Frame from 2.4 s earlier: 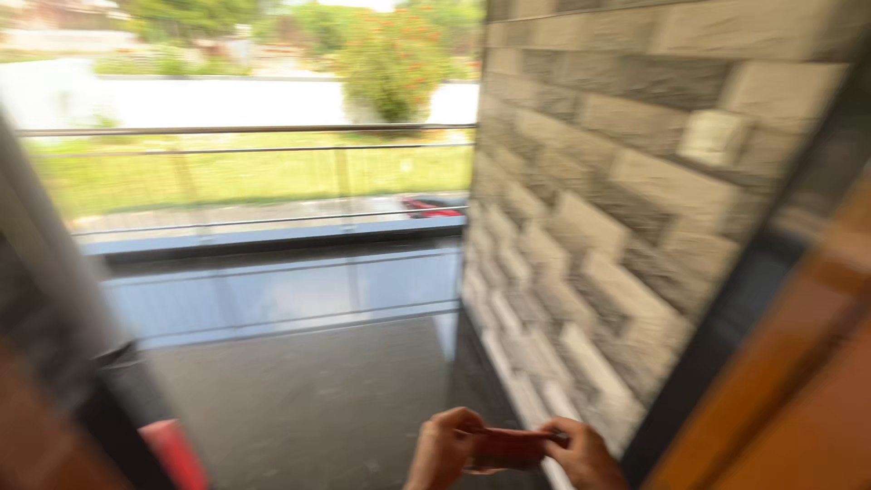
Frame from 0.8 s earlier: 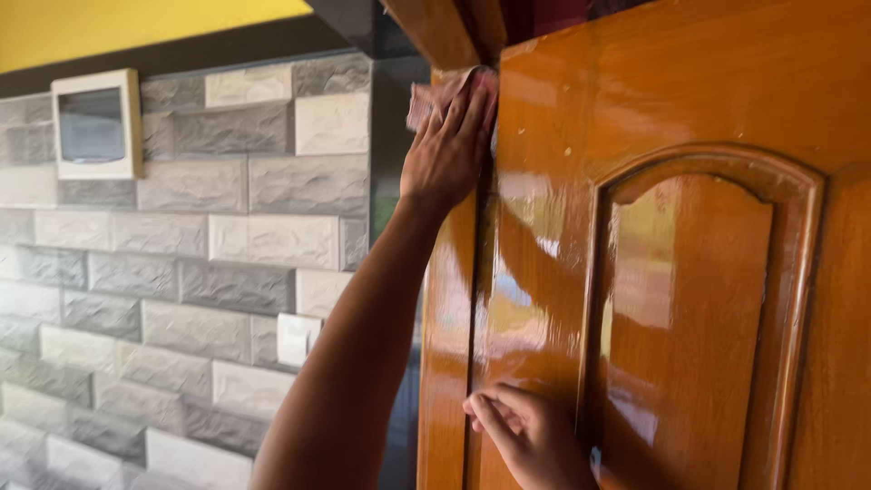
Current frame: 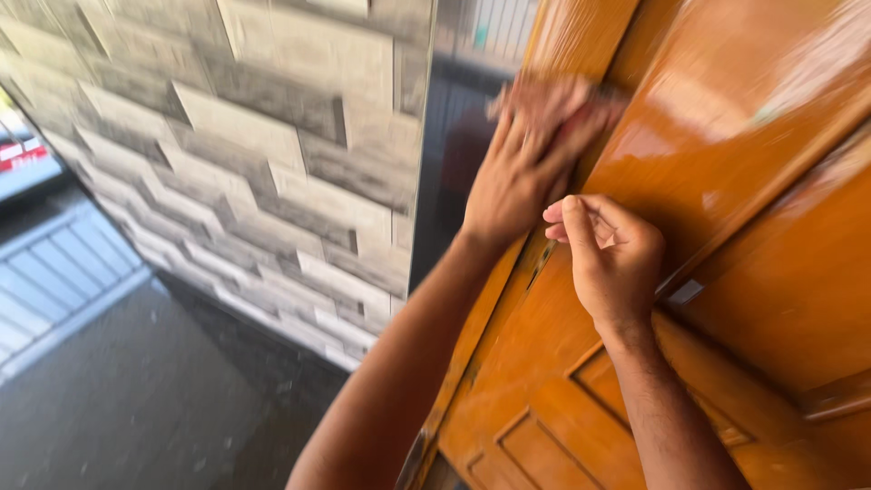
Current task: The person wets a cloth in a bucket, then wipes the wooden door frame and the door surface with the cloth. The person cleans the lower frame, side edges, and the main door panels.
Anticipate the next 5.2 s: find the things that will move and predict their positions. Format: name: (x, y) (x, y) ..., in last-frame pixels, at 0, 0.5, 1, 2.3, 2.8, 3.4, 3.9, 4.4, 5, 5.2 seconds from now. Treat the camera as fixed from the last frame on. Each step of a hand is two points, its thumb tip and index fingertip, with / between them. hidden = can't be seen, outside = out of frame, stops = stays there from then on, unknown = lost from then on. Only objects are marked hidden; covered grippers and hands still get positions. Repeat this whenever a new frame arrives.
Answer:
reddish checked cloth: (555, 106) (459, 332) (389, 384) hidden hidden hidden hidden hidden hidden hidden
left hand: (572, 160)/(602, 116) (456, 363)/(478, 334) (379, 389)/(376, 352) unknown
right hand: (569, 199)/(553, 209) (504, 315)/(497, 323) (446, 332)/(439, 345) unknown

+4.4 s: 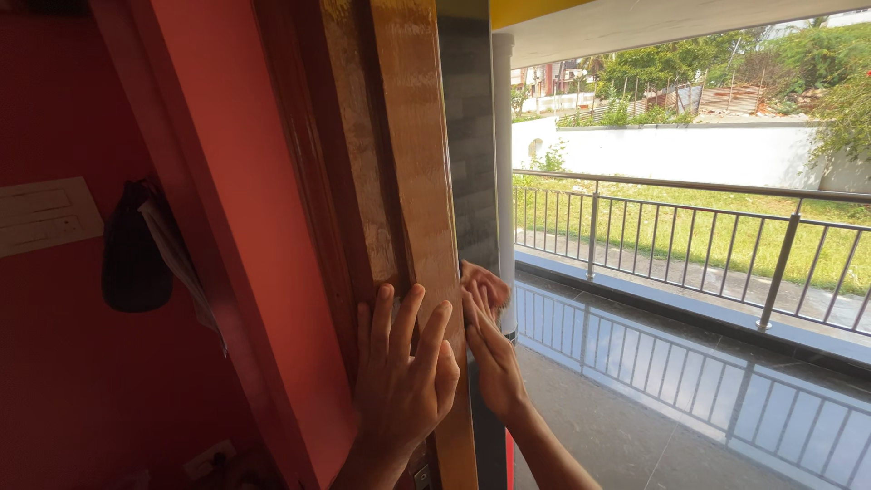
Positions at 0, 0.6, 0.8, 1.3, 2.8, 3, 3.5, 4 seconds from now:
reddish checked cloth: (483, 287) (503, 312) (517, 250) hidden (393, 196) (390, 53) outside (428, 7)
left hand: (444, 347)/(439, 305) (465, 349)/(464, 310) (473, 343)/(473, 305) (484, 349)/(482, 305) (317, 302)/(322, 269) (323, 225)/(324, 192) outside (334, 116)/(335, 73)
right hand: (470, 324)/(466, 286) (491, 343)/(492, 308) (509, 277)/(513, 241) (501, 350)/(498, 320) (367, 238)/(346, 212) (354, 105)/(330, 86) outside (391, 64)/(374, 7)

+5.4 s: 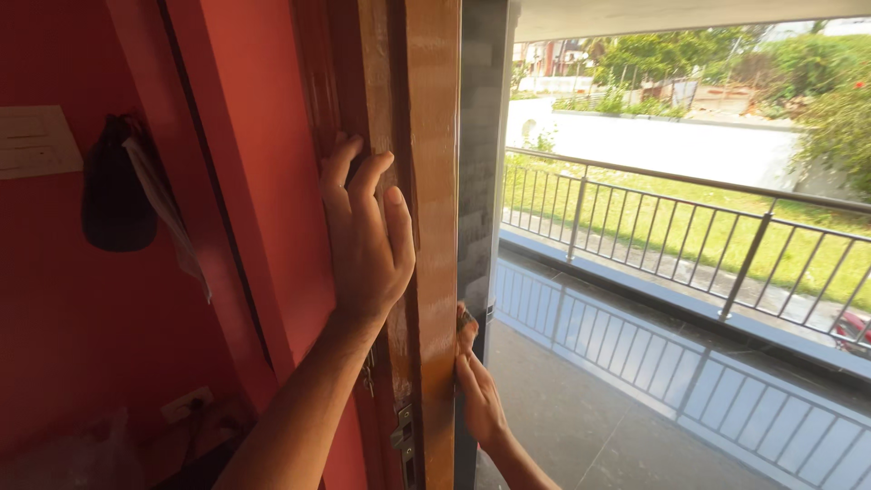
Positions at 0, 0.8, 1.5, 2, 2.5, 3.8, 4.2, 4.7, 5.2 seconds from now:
reddish checked cloth: (467, 329) outside (472, 212) (474, 59) outside outside outside outside outside
left hand: (394, 190)/(380, 154) (396, 222)/(388, 191) (389, 185)/(380, 155) (408, 108)/(407, 66) outside outside outside unknown
right hand: (462, 358)/(461, 323) outside (454, 245)/(455, 207) (454, 87)/(448, 40) outside outside outside unknown

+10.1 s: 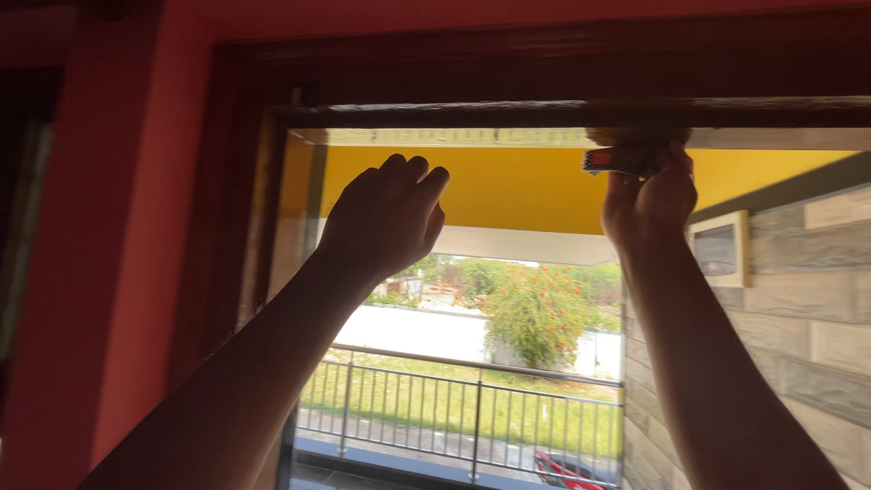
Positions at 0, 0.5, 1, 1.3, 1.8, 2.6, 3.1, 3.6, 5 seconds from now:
reddish checked cloth: (630, 155) (345, 148) (416, 155) (600, 166) (866, 183) (478, 372) (330, 355) (300, 422) outside
left hand: (428, 207)/(429, 181) (209, 161)/(210, 148) (286, 181)/(285, 164) (437, 179)/(436, 162) (471, 212)/(468, 197) (275, 313)/(279, 298) (225, 356)/(239, 324) (216, 361)/(227, 337) outside
right hand: (675, 146)/(665, 130) (383, 127)/(369, 116) (445, 138)/(438, 116) (638, 146)/(628, 123) outside (508, 355)/(479, 328) (337, 349)/(339, 335) (307, 411)/(302, 396) outside

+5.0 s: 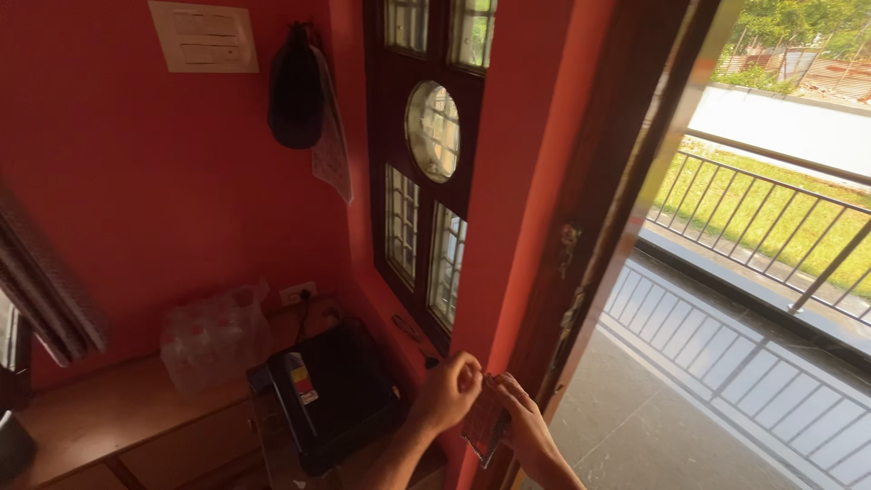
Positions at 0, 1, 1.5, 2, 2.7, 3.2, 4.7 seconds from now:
reddish checked cloth: (487, 416) (368, 392) (373, 357) (413, 365) (444, 362) (512, 353) (569, 265)
left hand: (480, 375)/(479, 372) (370, 360)/(379, 365) (347, 310)/(355, 314) (354, 285)/(352, 287) (414, 339)/(432, 346) (507, 316)/(507, 313) (543, 95)/(558, 61)
right hand: (506, 388)/(495, 379) (379, 370)/(365, 372) (425, 344)/(409, 340) (484, 329)/(475, 326) (463, 331)/(459, 317) (542, 331)/(518, 332) (568, 286)/(570, 250)

